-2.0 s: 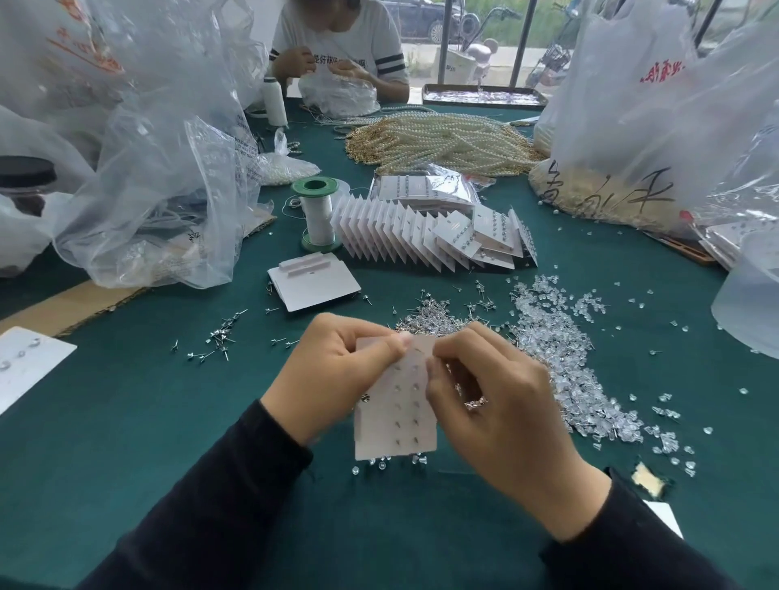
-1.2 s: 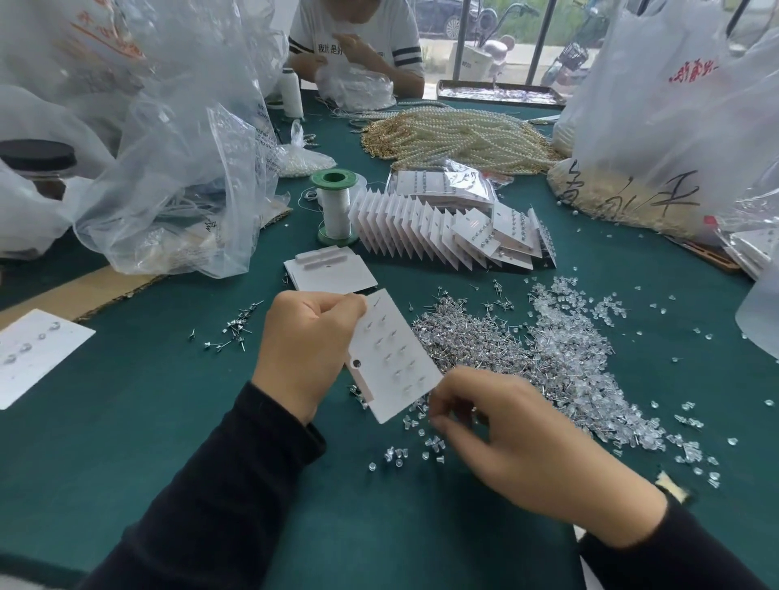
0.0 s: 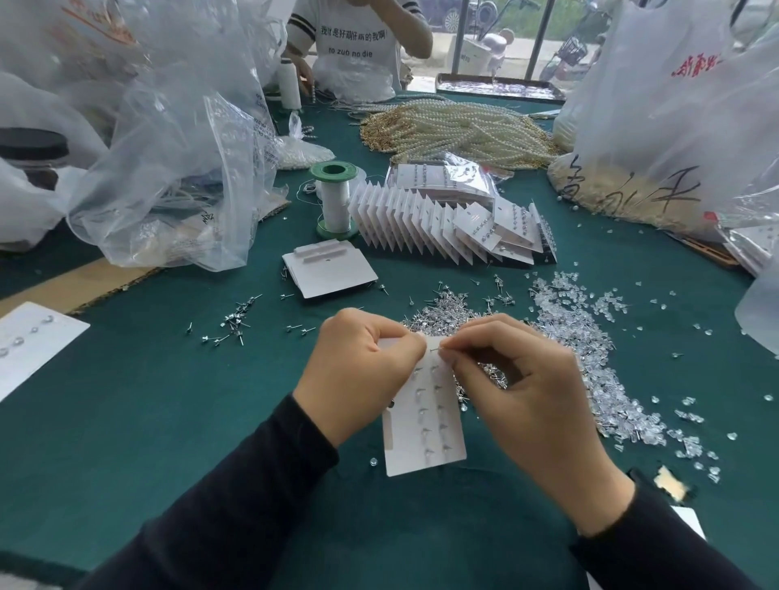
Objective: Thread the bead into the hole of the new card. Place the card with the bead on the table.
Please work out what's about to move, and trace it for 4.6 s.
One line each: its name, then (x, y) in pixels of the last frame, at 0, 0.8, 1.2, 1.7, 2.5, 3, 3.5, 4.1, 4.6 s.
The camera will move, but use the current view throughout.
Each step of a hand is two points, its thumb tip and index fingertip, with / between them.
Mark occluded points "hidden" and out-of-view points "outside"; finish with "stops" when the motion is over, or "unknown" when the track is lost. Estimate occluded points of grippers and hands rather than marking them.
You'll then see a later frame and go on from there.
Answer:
white card filled with stud earrings: (421, 408) (425, 415) (425, 418) (447, 405) (510, 376) (450, 196) (448, 206) stops
blank white perforated earring card: (330, 269) (330, 269) (330, 269) (330, 269) (330, 269) (339, 266) (344, 265) (353, 260) (545, 292)
left hand: (420, 339)/(389, 374) (428, 339)/(387, 380) (430, 343)/(390, 382) (437, 307)/(423, 376) (489, 338)/(505, 324) (428, 196)/(417, 198) (356, 281)/(345, 251) (344, 247)/(340, 249) (511, 283)/(509, 282)
right hand: (443, 353)/(437, 347) (444, 355)/(440, 351) (445, 357)/(440, 358) (459, 349)/(449, 349) (480, 419)/(460, 394) (490, 402)/(475, 400) (497, 385)/(479, 388) (527, 363)/(513, 366) (555, 343)/(524, 331)

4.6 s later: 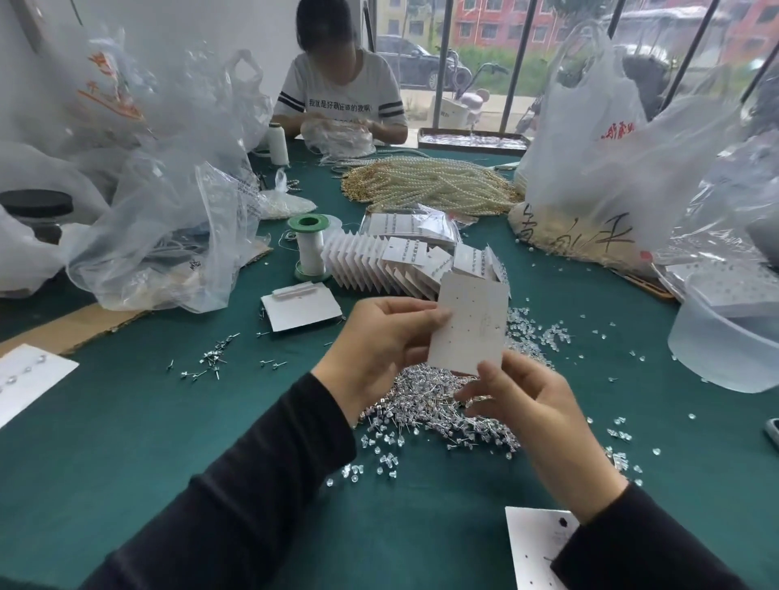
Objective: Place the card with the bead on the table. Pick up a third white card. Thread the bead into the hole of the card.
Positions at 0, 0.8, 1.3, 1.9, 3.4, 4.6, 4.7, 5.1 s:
blank white perforated earring card: (469, 324) (522, 362) (517, 365) (511, 362) (502, 360) (462, 326) (456, 327) (452, 326)
left hand: (447, 317)/(448, 316) (458, 386)/(449, 346) (460, 384)/(461, 379) (450, 352)/(458, 342) (465, 379)/(463, 350) (456, 352)/(464, 375) (450, 351)/(454, 375) (445, 348)/(449, 369)
right hand: (480, 367)/(460, 358) (543, 339)/(534, 339) (531, 343)/(519, 344) (525, 347)/(515, 348) (522, 348)/(500, 344) (515, 349)/(514, 345) (569, 360)/(566, 363) (587, 413)/(591, 417)

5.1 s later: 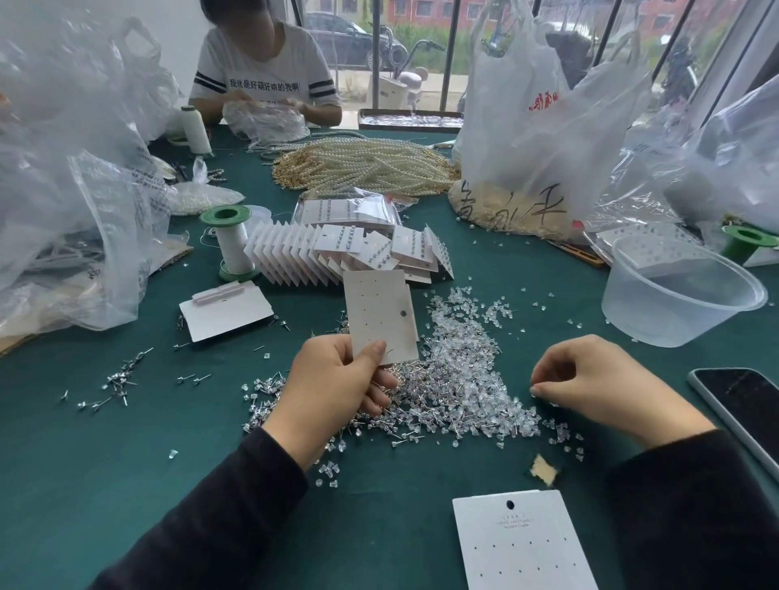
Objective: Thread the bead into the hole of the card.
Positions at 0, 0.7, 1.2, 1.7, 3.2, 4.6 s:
blank white perforated earring card: (381, 317) (394, 323) (395, 325) (399, 323) (401, 331) (429, 404)
left hand: (382, 340)/(387, 361) (395, 351)/(399, 372) (393, 351)/(398, 374) (395, 350)/(400, 371) (393, 355)/(400, 383) (388, 372)/(390, 372)
right hand: (530, 388)/(534, 391) (410, 361)/(414, 361) (408, 362)/(409, 368) (404, 364)/(408, 371) (403, 370)/(403, 379) (439, 348)/(454, 387)

